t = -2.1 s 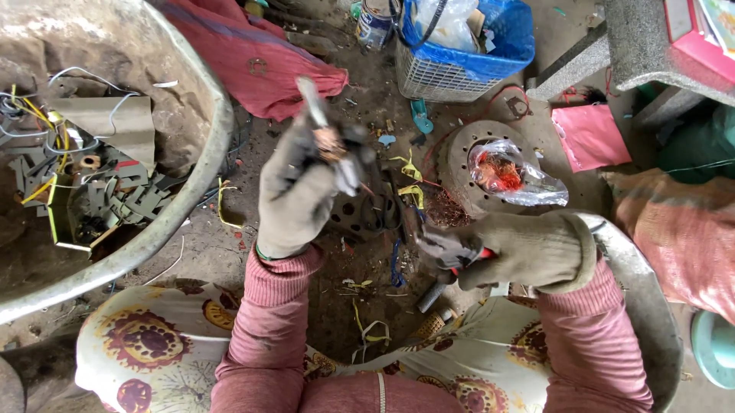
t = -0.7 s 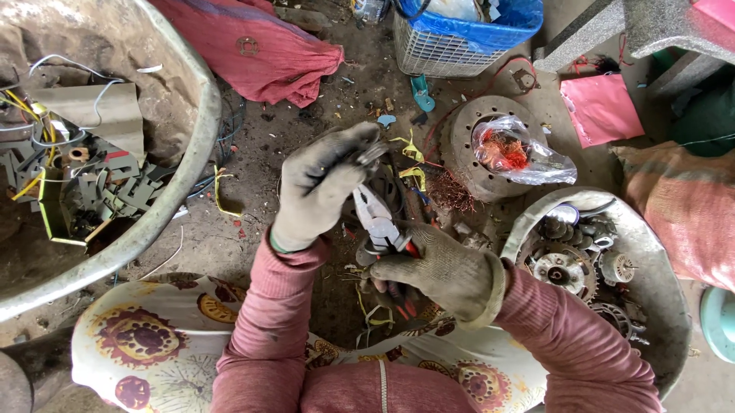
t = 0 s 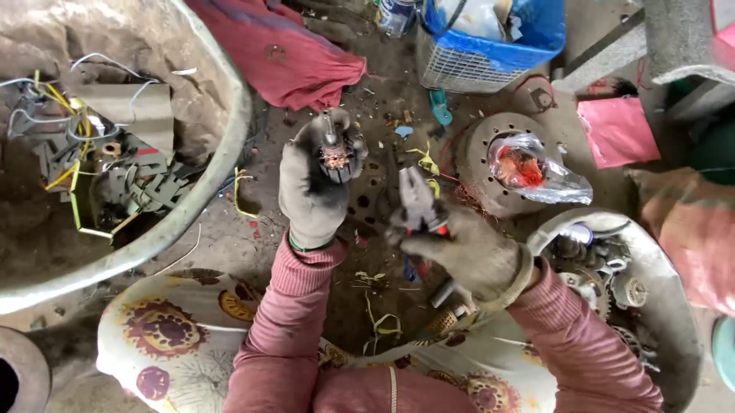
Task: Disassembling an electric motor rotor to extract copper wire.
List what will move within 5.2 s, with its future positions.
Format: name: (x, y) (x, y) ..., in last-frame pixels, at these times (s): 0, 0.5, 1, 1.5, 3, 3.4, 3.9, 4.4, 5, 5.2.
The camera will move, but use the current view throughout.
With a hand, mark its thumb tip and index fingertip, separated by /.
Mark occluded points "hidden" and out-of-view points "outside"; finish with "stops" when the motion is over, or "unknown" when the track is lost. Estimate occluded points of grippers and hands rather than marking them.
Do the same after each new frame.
motor rotor with copper windings: (335, 157) (354, 178) (365, 176) (364, 181) (314, 151) hidden hidden hidden (300, 140) (305, 131)
pliers with red and black handles: (423, 216) (415, 236) (405, 243) (408, 241) (383, 180) (385, 170) stops
left hand: (277, 148)/(328, 119) (328, 153)/(363, 134) (354, 152)/(382, 150) (352, 158)/(382, 156) (280, 124)/(309, 117) (237, 158)/(253, 159) (251, 192)/(267, 190) (268, 235)/(284, 233) (297, 130)/(323, 126) (279, 121)/(308, 114)
right hand: (406, 246)/(395, 222) (398, 280)/(372, 259) (391, 282)/(362, 269) (396, 282)/(364, 274) (385, 201)/(387, 181) (385, 179)/(393, 157) (400, 244)/(402, 241) (485, 214)/(490, 212) (407, 189)/(419, 165) (389, 206)/(404, 165)

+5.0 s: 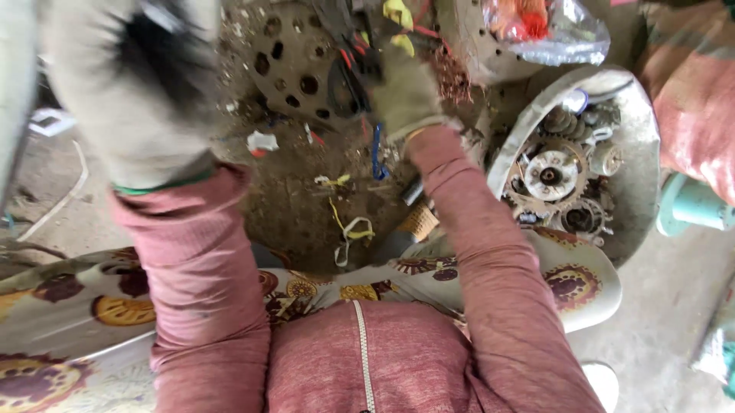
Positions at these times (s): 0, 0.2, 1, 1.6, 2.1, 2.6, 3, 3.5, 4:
motor rotor with copper windings: (161, 16) outside (224, 41) (188, 73) (125, 40) (104, 45) (82, 43) (84, 63) (8, 98)
pliers with red and black handles: (345, 40) (345, 40) (322, 81) (309, 102) (287, 105) stops
large metal scissors with black handles: (353, 69) (353, 69) (353, 69) (353, 69) (353, 69) (349, 71) (369, 73) hidden outside
left hand: outside outside (268, 125)/outside (295, 108)/outside outside outside outside outside outside
right hand: (372, 80)/(387, 41) (350, 104)/(366, 42) (317, 98)/(322, 72) (325, 93)/(334, 86) (356, 110)/(364, 58) (354, 100)/(368, 50) (365, 59)/(376, 44) (399, 177)/(287, 130) (351, 249)/(296, 186)

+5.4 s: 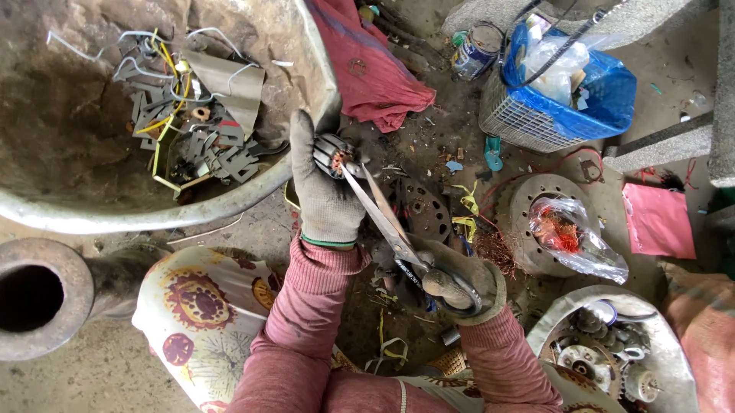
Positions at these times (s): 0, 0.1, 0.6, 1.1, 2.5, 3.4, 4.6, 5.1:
motor rotor with copper windings: (333, 156) (329, 159) (323, 159) (313, 161) (442, 204) (326, 155) (301, 156) (359, 166)
large metal scissors with black handles: (401, 244) (399, 245) (397, 245) (388, 250) (492, 225) (395, 251) (377, 252) (609, 241)
left hand: (297, 118)/(327, 131) (301, 121)/(328, 130) (280, 119)/(314, 112) (270, 125)/(302, 112) (406, 165)/(451, 149) (274, 119)/(319, 120) (278, 118)/(295, 109) (336, 128)/(353, 131)
right hand: (433, 284)/(392, 239) (433, 285)/(387, 247) (425, 283)/(385, 247) (425, 281)/(375, 265) (433, 230)/(485, 199) (434, 289)/(380, 250) (400, 281)/(371, 245) (550, 280)/(538, 222)

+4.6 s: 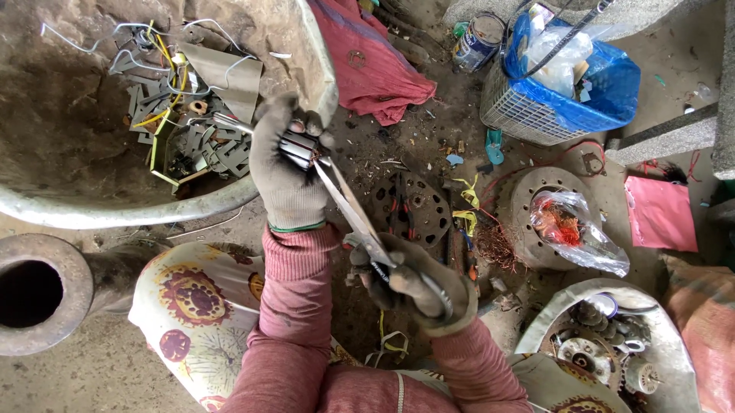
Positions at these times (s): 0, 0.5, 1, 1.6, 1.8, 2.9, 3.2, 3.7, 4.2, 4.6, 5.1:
motor rotor with copper windings: (296, 148) (357, 158) (338, 148) (336, 150) (333, 149) (353, 172) (400, 208) (477, 219) (478, 252) (471, 238) (482, 185)
large metal scissors with black handles: (374, 244) (607, 230) (400, 243) (396, 241) (394, 241) (454, 213) (464, 223) (512, 205) (524, 232) (507, 211) (522, 212)
left hand: (272, 109)/(290, 100) (333, 120)/(349, 122) (316, 111)/(328, 113) (306, 115)/(326, 118) (298, 116)/(318, 99) (288, 159)/(345, 97) (325, 206)/(409, 129) (398, 205)/(404, 127) (467, 275)/(504, 202) (471, 261)/(502, 197) (447, 174)/(461, 164)
right hand: (398, 273)/(369, 238) (548, 269)/(537, 212) (427, 294)/(386, 258) (424, 281)/(382, 244) (425, 273)/(383, 241) (438, 255)/(436, 208) (410, 241)/(457, 203) (474, 252)/(466, 204) (490, 262)/(478, 204) (499, 257)/(473, 197) (467, 209)/(506, 183)

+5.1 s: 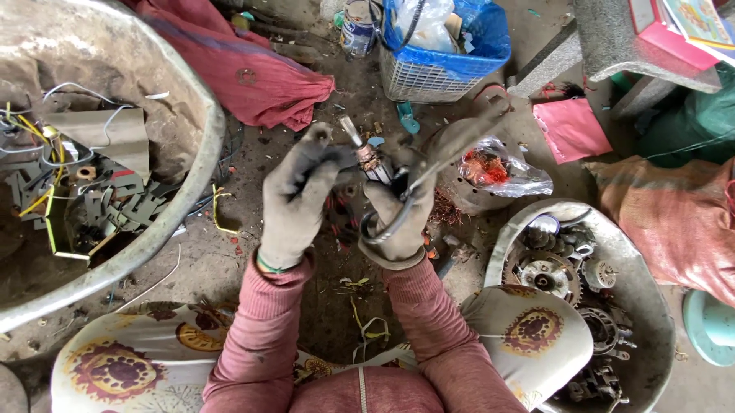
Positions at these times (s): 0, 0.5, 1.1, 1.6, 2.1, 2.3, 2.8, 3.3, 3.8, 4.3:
motor rotor with copper windings: (373, 164) (350, 177) (331, 184) (259, 167) (286, 189) (293, 185) (295, 189) (301, 186) (302, 196) (314, 203)
large metal scissors with black handles: (418, 176) (404, 197) (395, 208) (385, 169) (405, 244) (405, 242) (405, 233) (405, 236) (399, 236) (398, 219)
left hand: (330, 167)/(338, 153) (321, 168)/(318, 131) (331, 205)/(304, 120) (220, 165)/(252, 126) (220, 175)/(285, 149) (218, 179)/(289, 152) (247, 185)/(289, 157) (263, 193)/(263, 165) (230, 171)/(318, 158) (261, 164)/(333, 169)
right hand: (368, 192)/(395, 154) (346, 199)/(385, 173) (338, 215)/(370, 185) (398, 224)/(376, 181) (406, 244)/(399, 259) (414, 260)/(398, 248) (426, 270)/(391, 235) (405, 233)/(397, 249) (402, 277)/(377, 235) (394, 255)/(391, 196)

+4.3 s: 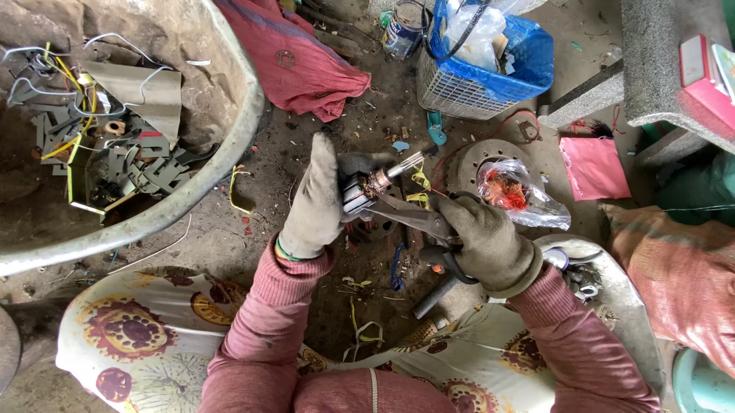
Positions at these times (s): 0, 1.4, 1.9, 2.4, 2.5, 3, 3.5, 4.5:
motor rotor with copper windings: (362, 192) (360, 190) (324, 167) (352, 168) (353, 167) (354, 165) (346, 174) (348, 204)
large metal scissors with black handles: (434, 224) (441, 245) (451, 243) (444, 223) (444, 223) (453, 222) (449, 227) (442, 249)
left hand: (321, 143)/(384, 162) (341, 172)/(357, 151) (277, 141)/(334, 124) (357, 202)/(357, 133) (355, 201)/(356, 134) (353, 199)/(359, 138) (338, 202)/(356, 152) (368, 194)/(365, 181)
right hand: (422, 258)/(433, 199) (429, 280)/(431, 237) (441, 279)/(446, 234) (432, 266)/(447, 201) (429, 259)/(448, 199) (440, 259)/(464, 202) (436, 273)/(454, 206) (430, 281)/(438, 225)

